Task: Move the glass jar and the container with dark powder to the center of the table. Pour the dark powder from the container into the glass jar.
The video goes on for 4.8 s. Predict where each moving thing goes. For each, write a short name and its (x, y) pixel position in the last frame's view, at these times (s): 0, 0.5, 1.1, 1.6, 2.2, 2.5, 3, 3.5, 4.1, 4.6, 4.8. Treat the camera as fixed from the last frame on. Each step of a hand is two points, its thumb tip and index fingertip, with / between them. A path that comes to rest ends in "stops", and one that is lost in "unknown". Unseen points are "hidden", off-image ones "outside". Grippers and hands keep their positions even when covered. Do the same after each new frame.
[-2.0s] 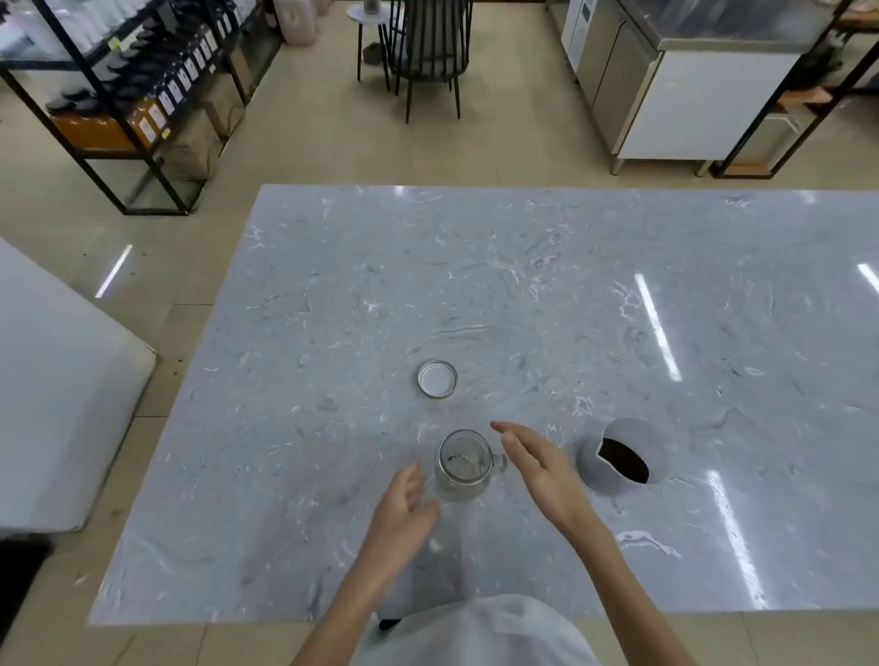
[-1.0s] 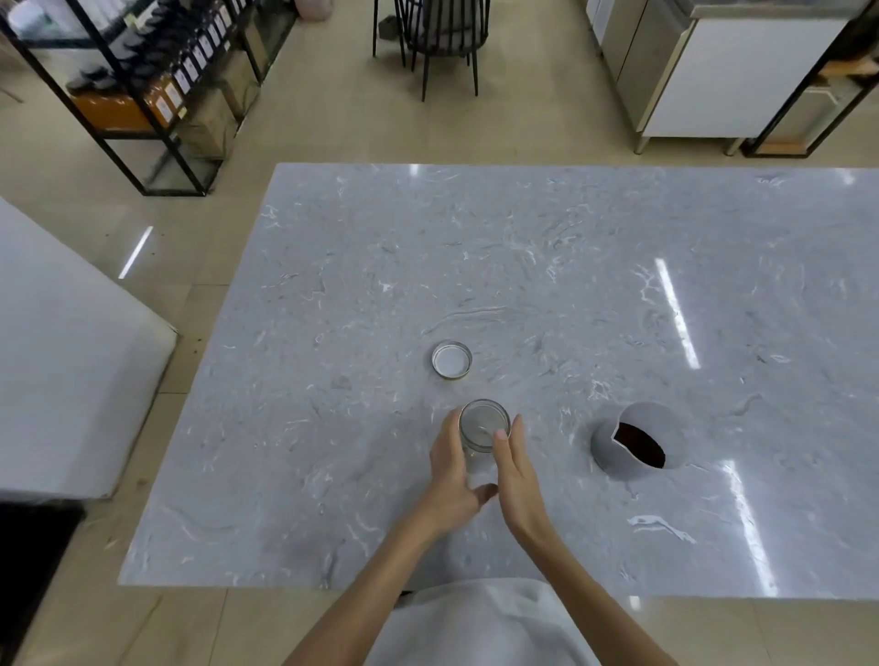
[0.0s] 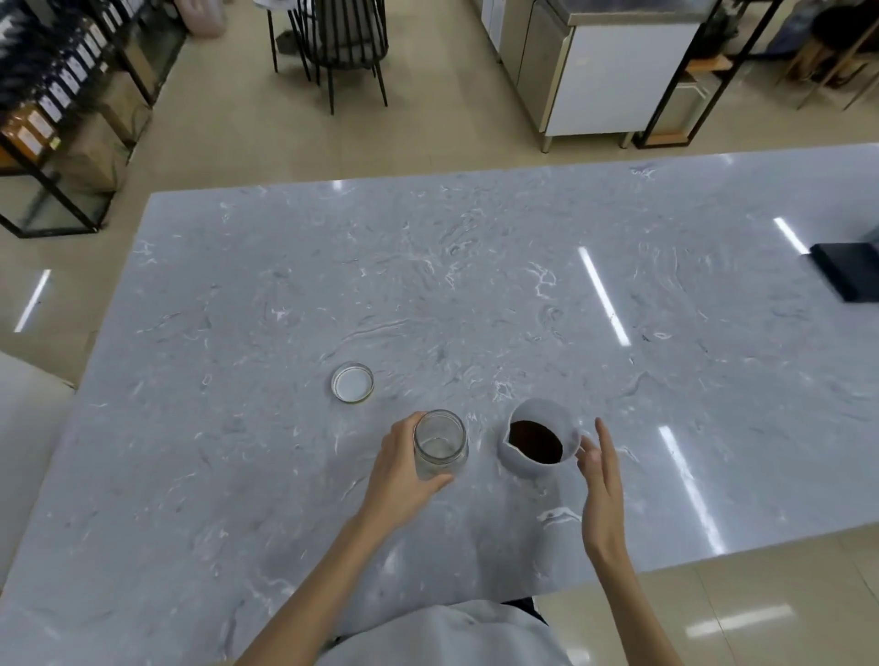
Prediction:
clear glass jar with handle: (441, 442) (432, 443) (431, 443) (435, 441) (438, 439) (441, 437) (442, 435) (441, 439) (488, 343) (495, 217) (500, 168)
translucent plastic measuring cup: (538, 438) (530, 432) (512, 427) (567, 391) (536, 404) (533, 398) (537, 392) (532, 425) (561, 324) (589, 119) (593, 42)
left hand: (455, 481)/(426, 415) (454, 476)/(423, 416) (459, 471)/(424, 414) (459, 470)/(428, 411) (456, 473)/(426, 410) (456, 476)/(432, 409) (459, 474)/(440, 408) (458, 475)/(437, 409) (504, 378)/(473, 319) (535, 226)/(479, 163) (544, 175)/(481, 112)
right hand: (593, 446)/(598, 418) (553, 431)/(554, 389) (506, 459)/(525, 395) (552, 415)/(587, 362) (520, 434)/(554, 374) (508, 431)/(544, 376) (518, 417)/(553, 365) (514, 449)/(549, 398) (551, 360)/(565, 283) (590, 163)/(577, 51) (603, 89)/outside

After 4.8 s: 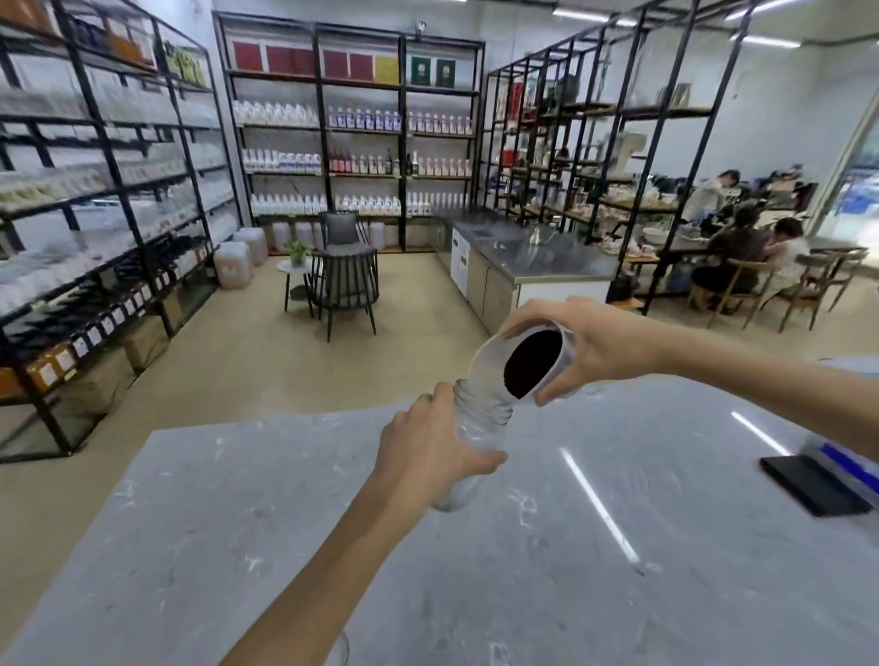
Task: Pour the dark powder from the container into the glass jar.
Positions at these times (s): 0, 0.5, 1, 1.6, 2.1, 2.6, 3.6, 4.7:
clear glass jar with handle: (471, 439) (473, 375) (470, 366) (471, 360) (472, 346) stops
translucent plastic measuring cup: (525, 361) (521, 282) (514, 266) (512, 258) (511, 242) (513, 242) (508, 245) (501, 239)
left hand: (505, 449)/(453, 401) (502, 379)/(453, 334) (506, 365)/(447, 323) (508, 353)/(448, 321) (511, 341)/(453, 300) (511, 343)/(451, 305) (507, 344)/(450, 308) (506, 335)/(448, 298)
right hand: (535, 399)/(505, 331) (540, 322)/(494, 254) (534, 309)/(476, 236) (533, 301)/(471, 225) (531, 288)/(469, 207) (530, 289)/(470, 209) (526, 292)/(466, 213) (521, 287)/(460, 213)

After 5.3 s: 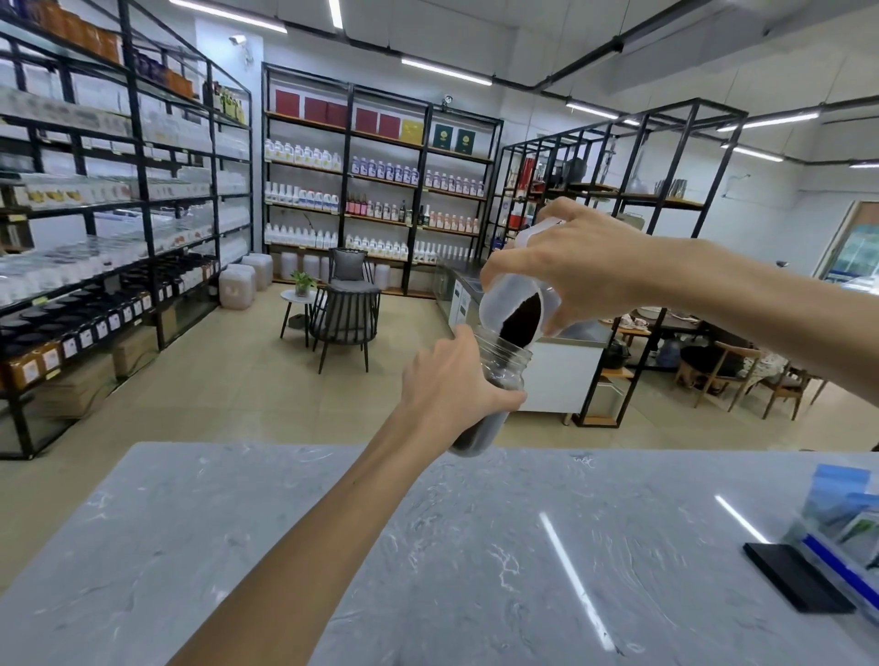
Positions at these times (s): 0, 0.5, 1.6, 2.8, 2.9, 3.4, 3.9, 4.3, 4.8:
clear glass jar with handle: (489, 391) (486, 390) (489, 402) (457, 407) (456, 407) (451, 408) (462, 414) (469, 412) (469, 415)
translucent plastic measuring cup: (521, 299) (513, 298) (521, 306) (493, 309) (491, 317) (488, 308) (498, 314) (509, 309) (514, 292)
left hand: (523, 383)/(473, 348) (519, 382)/(466, 347) (526, 392)/(471, 353) (495, 399)/(445, 355) (494, 401)/(443, 357) (490, 401)/(441, 357) (506, 402)/(460, 359) (517, 403)/(472, 358) (518, 407)/(474, 360)
right hand: (545, 343)/(484, 278) (540, 337)/(480, 279) (553, 344)/(487, 289) (514, 355)/(455, 288) (515, 355)/(452, 291) (511, 356)/(448, 289) (522, 344)/(457, 292) (535, 339)/(464, 285) (530, 347)/(467, 278)

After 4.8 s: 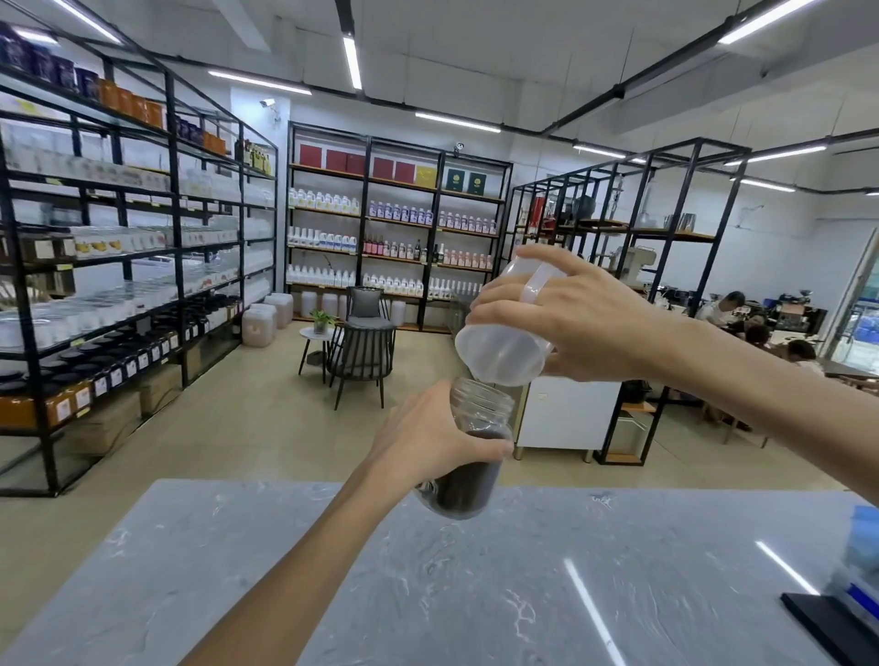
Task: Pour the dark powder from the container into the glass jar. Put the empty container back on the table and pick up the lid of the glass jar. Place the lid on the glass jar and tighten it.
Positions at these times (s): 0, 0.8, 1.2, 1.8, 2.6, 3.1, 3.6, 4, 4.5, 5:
clear glass jar with handle: (470, 452) outside outside outside outside outside outside outside outside outside
translucent plastic measuring cup: (507, 335) outside outside outside outside outside outside stops
left hand: (515, 444)/(475, 398) outside outside outside outside outside outside outside outside outside
right hand: (527, 385)/(464, 322) outside outside outside outside outside outside outside outside outside

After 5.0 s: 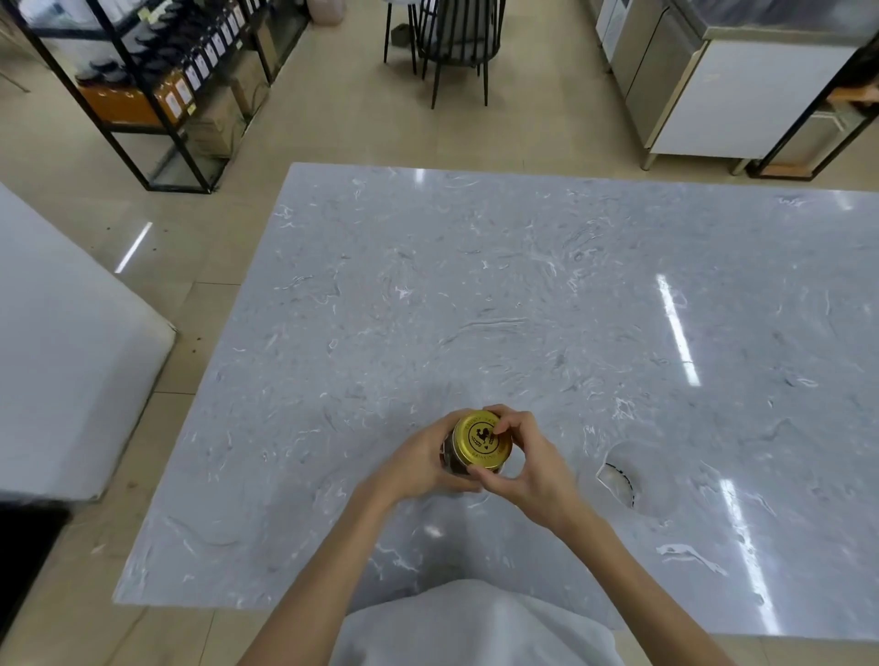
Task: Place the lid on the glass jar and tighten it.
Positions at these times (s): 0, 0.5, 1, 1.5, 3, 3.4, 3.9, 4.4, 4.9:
gold metal jar lid with white underside: (482, 439) (478, 441) (478, 440) (479, 440) (471, 439) (470, 440) (463, 452) stops
left hand: (485, 486)/(484, 416) (484, 486)/(485, 417) (485, 483)/(487, 416) (490, 484)/(488, 415) (495, 475)/(491, 412) (481, 467)/(485, 430) (472, 454)/(473, 436) (476, 450)/(473, 446) (481, 451)/(478, 452)
right hand: (469, 469)/(494, 429) (462, 472)/(481, 413) (455, 470)/(483, 406) (459, 469)/(475, 410) (475, 401)/(468, 379) (461, 421)/(447, 400) (444, 429)/(446, 427) (448, 425)/(450, 428) (451, 429)/(454, 431)

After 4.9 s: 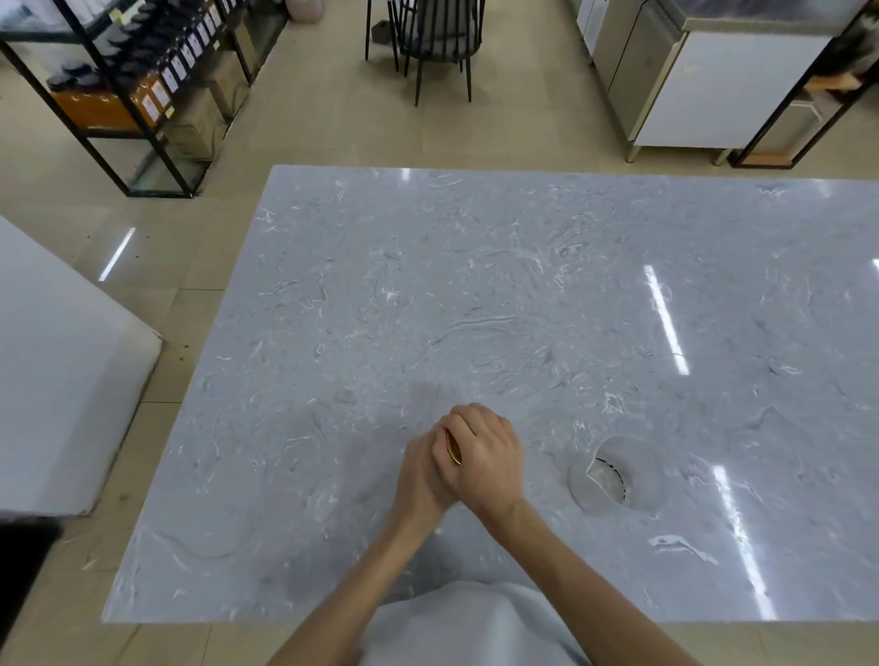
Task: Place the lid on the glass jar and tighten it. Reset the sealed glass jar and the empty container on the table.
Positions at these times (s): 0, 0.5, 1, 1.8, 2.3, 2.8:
clear glass jar with handle: hidden (444, 475) (452, 467) (466, 455) (517, 432) (535, 301)
translucent plastic measuring cup: (617, 477) (617, 477) (617, 477) (617, 477) (618, 451) (622, 304)
gold metal jar lid with white underside: (455, 448) (458, 447) (459, 441) (474, 437) (515, 417) (531, 287)
left hand: (471, 451)/(469, 453) (471, 458)/(469, 450) (467, 462)/(460, 441) (493, 473)/(454, 414) (534, 460)/(517, 392) (549, 328)/(520, 271)
right hand: (441, 431)/(444, 432) (442, 429)/(445, 429) (447, 425)/(449, 425) (485, 457)/(470, 385) (619, 486)/(650, 407) (617, 317)/(648, 264)

